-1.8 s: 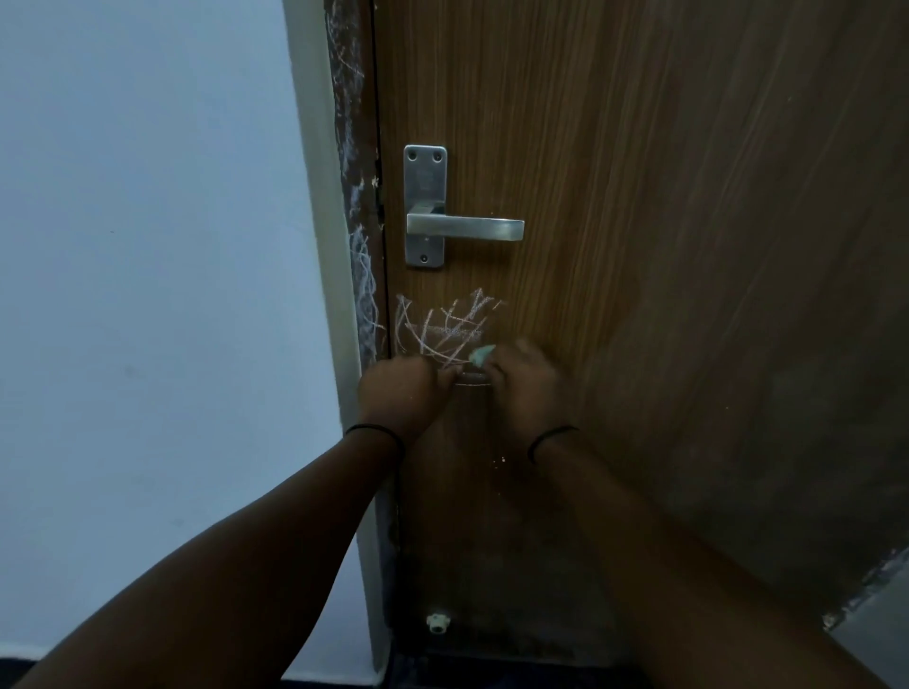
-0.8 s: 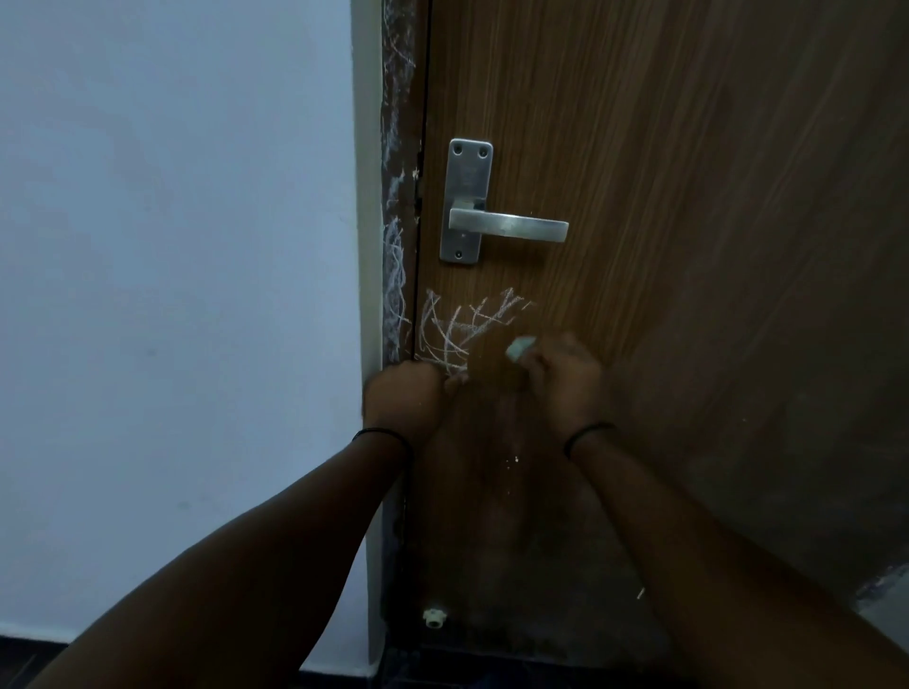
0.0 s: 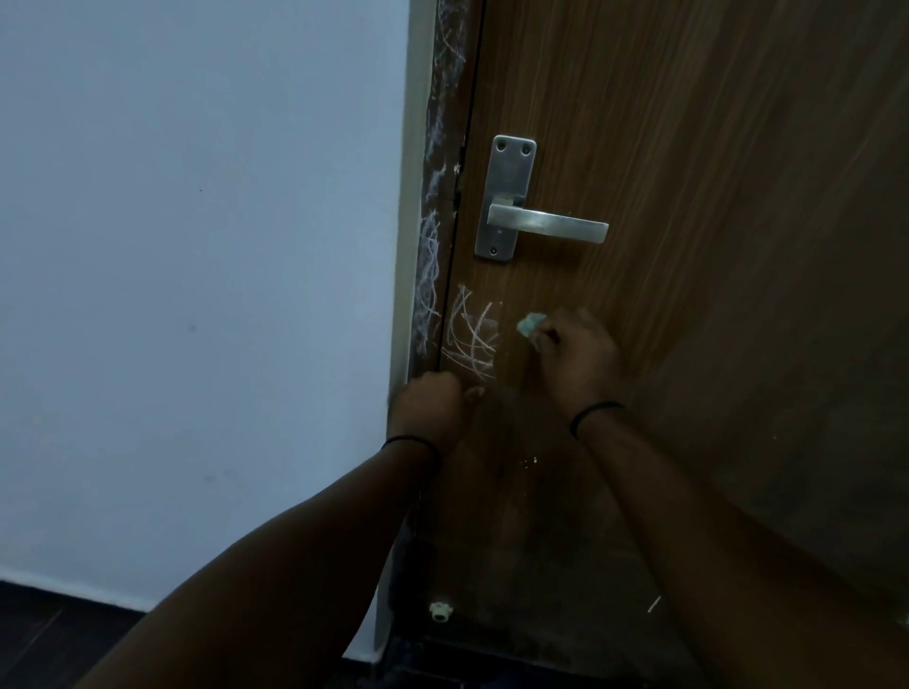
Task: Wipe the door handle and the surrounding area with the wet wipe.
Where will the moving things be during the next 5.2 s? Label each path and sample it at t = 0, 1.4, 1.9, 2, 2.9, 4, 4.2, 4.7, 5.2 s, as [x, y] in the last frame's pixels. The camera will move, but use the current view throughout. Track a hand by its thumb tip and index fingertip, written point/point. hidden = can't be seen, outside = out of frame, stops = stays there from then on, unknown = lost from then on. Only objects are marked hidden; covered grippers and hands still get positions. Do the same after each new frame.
small pale green wet wipe: [531, 325] [470, 306] [451, 283] [428, 336] hidden hidden hidden hidden [434, 160]
left hand: [478, 384]/[463, 398] [461, 368]/[468, 402] [462, 377]/[470, 400] [456, 387]/[465, 398] [451, 410]/[460, 421] [457, 367]/[438, 335] [447, 374]/[442, 366] [466, 334]/[422, 284] [471, 303]/[419, 230]
right hand: [542, 331]/[541, 335] [486, 316]/[486, 326] [463, 295]/[461, 300] [446, 341]/[442, 350] [433, 349]/[423, 350] [441, 271]/[432, 264] [434, 304]/[426, 304] [446, 193]/[439, 203] [474, 157]/[465, 163]

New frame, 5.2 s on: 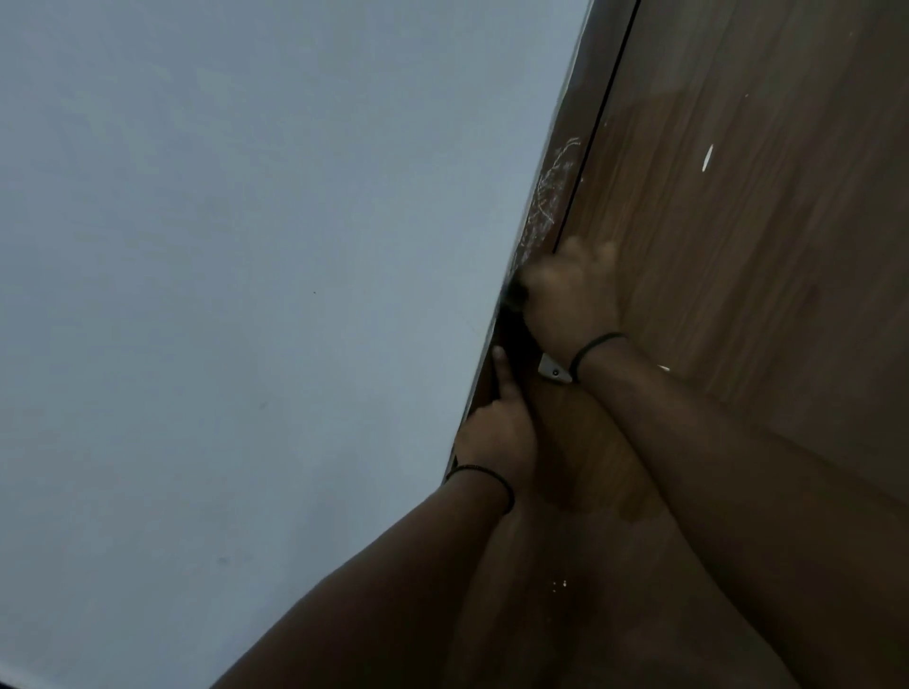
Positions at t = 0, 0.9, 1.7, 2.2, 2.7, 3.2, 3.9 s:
small pale green wet wipe: [516, 293] [543, 195] [566, 237] [580, 262] [660, 355] [698, 306] [677, 388]
left hand: [526, 416]/[491, 346] [547, 342]/[510, 280] [531, 308]/[512, 236] [540, 317]/[521, 251] [555, 345]/[533, 278] [607, 303]/[604, 273] [673, 397]/[676, 374]
right hand: [551, 296]/[542, 299] [577, 187]/[562, 188] [590, 174]/[566, 176] [601, 282]/[594, 278] [672, 354]/[663, 355] [717, 303]/[679, 280] [681, 406]/[677, 377]

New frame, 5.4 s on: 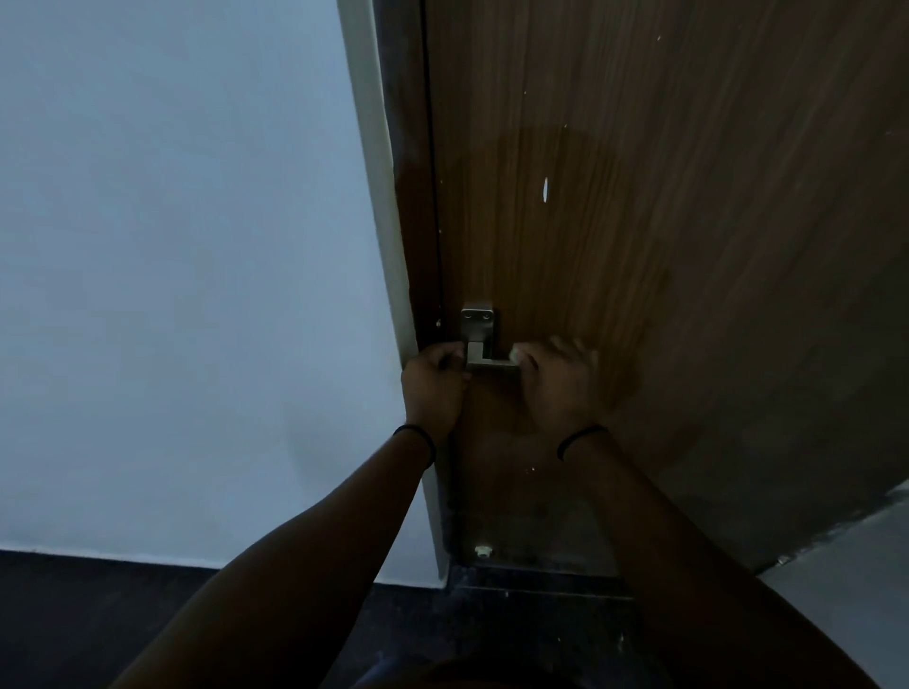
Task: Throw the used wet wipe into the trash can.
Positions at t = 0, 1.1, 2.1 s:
small pale green wet wipe: [516, 354] [686, 404] outside
left hand: [458, 360]/[466, 347] [681, 398]/[684, 390] outside
right hand: [526, 358]/[518, 356] [691, 413]/[687, 397] outside

